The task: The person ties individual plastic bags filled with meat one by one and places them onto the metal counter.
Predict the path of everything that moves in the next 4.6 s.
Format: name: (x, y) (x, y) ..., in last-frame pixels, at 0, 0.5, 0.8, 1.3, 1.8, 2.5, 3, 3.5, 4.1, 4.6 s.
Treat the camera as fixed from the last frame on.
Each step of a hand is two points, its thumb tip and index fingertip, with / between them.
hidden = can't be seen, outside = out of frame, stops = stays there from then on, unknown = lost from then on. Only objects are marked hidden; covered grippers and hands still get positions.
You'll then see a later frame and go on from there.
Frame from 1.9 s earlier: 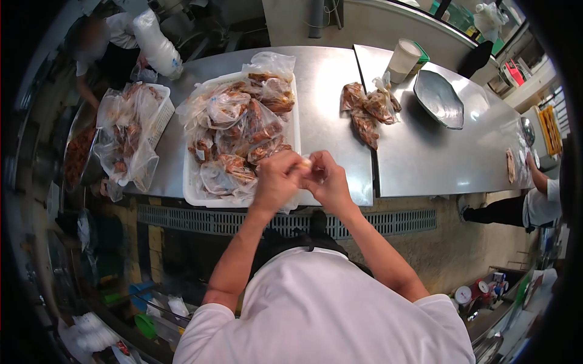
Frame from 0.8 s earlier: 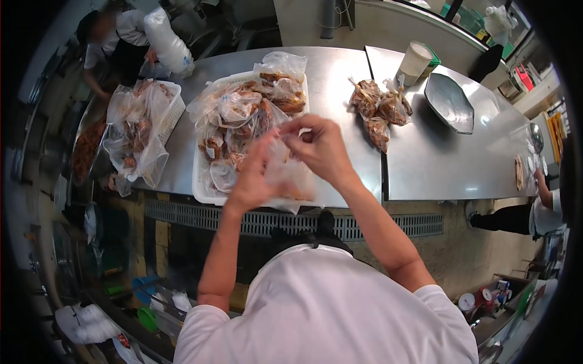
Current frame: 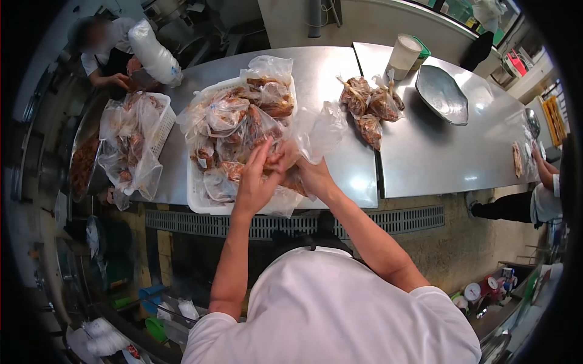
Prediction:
clear plastic bag of meat: (299, 173) (284, 180) (299, 174) (289, 181) (296, 166) (385, 155) (409, 131) stops
clear plastic bag of meat: (227, 116) (227, 116) (227, 116) (227, 116) (227, 116) (227, 116) (223, 105) (256, 173) (282, 168) (296, 182)
left hand: (279, 164)/(275, 142) (215, 132)/(215, 132) (272, 182)/(264, 181) (272, 156)/(271, 142) (289, 157)/(284, 148) (327, 176)/(323, 175) (211, 106)/(213, 96) (228, 165)/(229, 161) (282, 138)/(272, 133) (273, 173)/(278, 162)
right hand: (288, 152)/(279, 150) (274, 175)/(282, 175) (295, 161)/(296, 155) (277, 154)/(279, 155) (296, 157)/(294, 155) (395, 142)/(397, 140) (292, 140)/(286, 120) (284, 141)/(275, 129) (263, 168)/(274, 140) (285, 174)/(281, 166)

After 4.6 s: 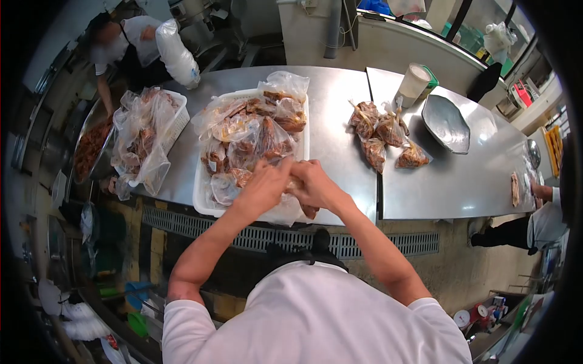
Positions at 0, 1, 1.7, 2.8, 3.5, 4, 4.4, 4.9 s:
clear plastic bag of meat: (302, 193) (297, 175) (337, 192) (377, 184) stops
clear plastic bag of meat: (239, 133) (239, 133) (239, 133) (247, 148) (287, 169) (292, 166) (319, 172) (343, 163)
left hand: (282, 183)/(288, 173) (301, 172)/(296, 156) (341, 189)/(338, 181) (250, 119)/(242, 119) (268, 169)/(265, 163) (263, 163)/(257, 153) (319, 156)/(308, 155) (338, 173)/(328, 139)
right hand: (293, 185)/(290, 177) (300, 164)/(297, 157) (337, 190)/(340, 182) (258, 144)/(266, 118) (309, 142)/(307, 142) (330, 136)/(328, 134) (303, 193)/(302, 154) (334, 156)/(327, 160)

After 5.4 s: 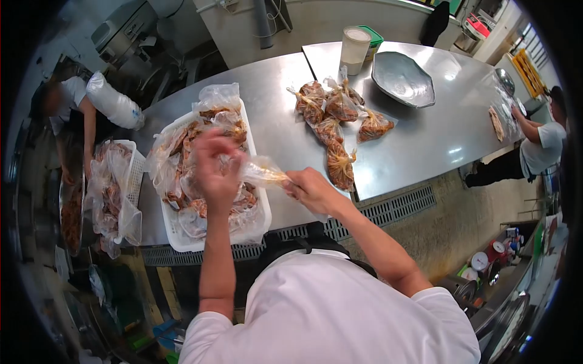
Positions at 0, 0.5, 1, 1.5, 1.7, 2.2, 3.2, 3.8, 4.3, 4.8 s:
clear plastic bag of meat: (287, 181) (285, 171) (280, 183) (293, 191) (296, 205) (298, 156) stops
clear plastic bag of meat: hidden hidden (149, 190) (149, 190) (149, 190) (149, 190) (219, 213) (232, 209) (302, 204) (275, 202)
large white plastic basket: (211, 175) (211, 175) (211, 175) (211, 175) (211, 175) (211, 175) (211, 175) (211, 175) (214, 178) (226, 174)
left hand: (225, 142)/(207, 133) (281, 196)/(293, 202) (283, 193)/(283, 167) (287, 191)/(285, 186) (293, 195)/(291, 190) (168, 188)/(151, 178) (213, 202)/(210, 195) (233, 188)/(227, 174) (165, 197)/(170, 191) (227, 224)/(202, 190)
right hand: (284, 186)/(290, 189) (286, 165)/(285, 161) (281, 171)/(280, 169) (293, 194)/(289, 184) (294, 199)/(296, 188) (297, 173)/(302, 155) (227, 181)/(225, 174) (225, 196)/(226, 179) (302, 190)/(297, 192) (267, 191)/(266, 192)

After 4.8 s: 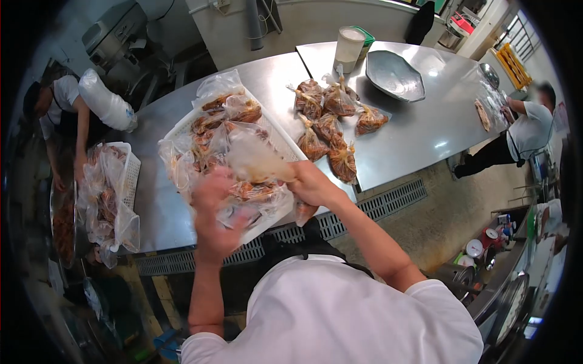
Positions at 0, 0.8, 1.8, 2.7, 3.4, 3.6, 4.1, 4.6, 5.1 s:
clear plastic bag of meat: (296, 189) (272, 185) (316, 189) (352, 139) stops
clear plastic bag of meat: hidden (195, 180) (195, 180) (203, 187) (270, 183) (281, 176) (272, 191) (281, 203) (247, 208)
left hand: (251, 213)/(227, 177) (284, 176)/(284, 164) (309, 184)/(307, 174) (180, 161)/(179, 158) (259, 163)/(266, 152) (261, 162)/(246, 137) (270, 168)/(263, 157) (274, 195)/(272, 170) (269, 198)/(281, 190)
right hand: (283, 181)/(281, 182) (278, 172)/(274, 168) (307, 187)/(307, 175) (222, 159)/(208, 136) (258, 180)/(253, 159) (269, 164)/(264, 155) (260, 177)/(254, 170) (274, 191)/(265, 187) (251, 194)/(252, 192)

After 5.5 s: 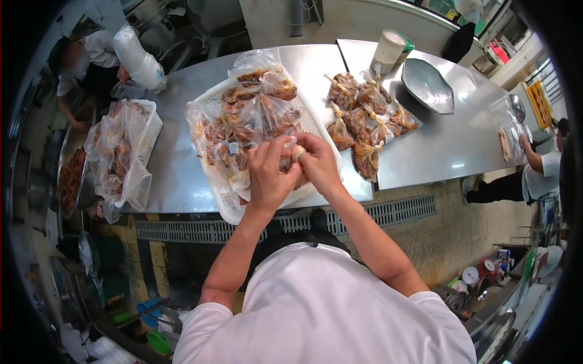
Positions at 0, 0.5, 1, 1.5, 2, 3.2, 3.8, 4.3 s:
clear plastic bag of meat: (293, 166) (320, 164) (360, 121) (366, 127) stops
clear plastic bag of meat: (269, 117) (269, 117) (269, 117) (283, 143) (295, 125) (298, 142) (298, 136) (298, 168)
left hand: (295, 162)/(292, 137) (318, 162)/(318, 156) (246, 122)/(243, 115) (262, 137)/(260, 117) (266, 122)/(259, 125) (288, 130)/(288, 120) (288, 133)/(276, 109) (209, 97)/(215, 103)
right hand: (294, 148)/(291, 143) (324, 162)/(324, 153) (354, 133)/(365, 112) (289, 131)/(285, 123) (311, 93)/(308, 90) (303, 112)/(304, 120) (299, 112)/(291, 108) (277, 154)/(285, 163)

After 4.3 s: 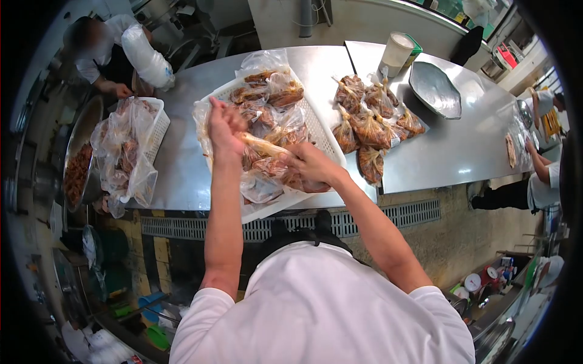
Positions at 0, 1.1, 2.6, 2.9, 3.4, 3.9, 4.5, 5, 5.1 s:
clear plastic bag of meat: (302, 170) (282, 143) (374, 97) stops
clear plastic bag of meat: (269, 168) hidden (272, 170) (269, 179) (268, 165) (293, 156) (287, 158) (288, 163) (296, 160)
left hand: (215, 98)/(221, 103) (288, 145)/(280, 119) (257, 179)/(260, 170) (253, 168)/(254, 162) (230, 144)/(230, 132) (300, 140)/(299, 129) (297, 141)/(281, 122) (282, 164)/(272, 153) (279, 173)/(269, 171)
right hand: (281, 155)/(290, 165) (286, 131)/(283, 128) (306, 201)/(299, 180) (281, 194)/(279, 171) (309, 133)/(304, 127) (270, 158)/(290, 124) (279, 160)/(274, 154) (292, 163)/(293, 153) (306, 159)/(300, 148)

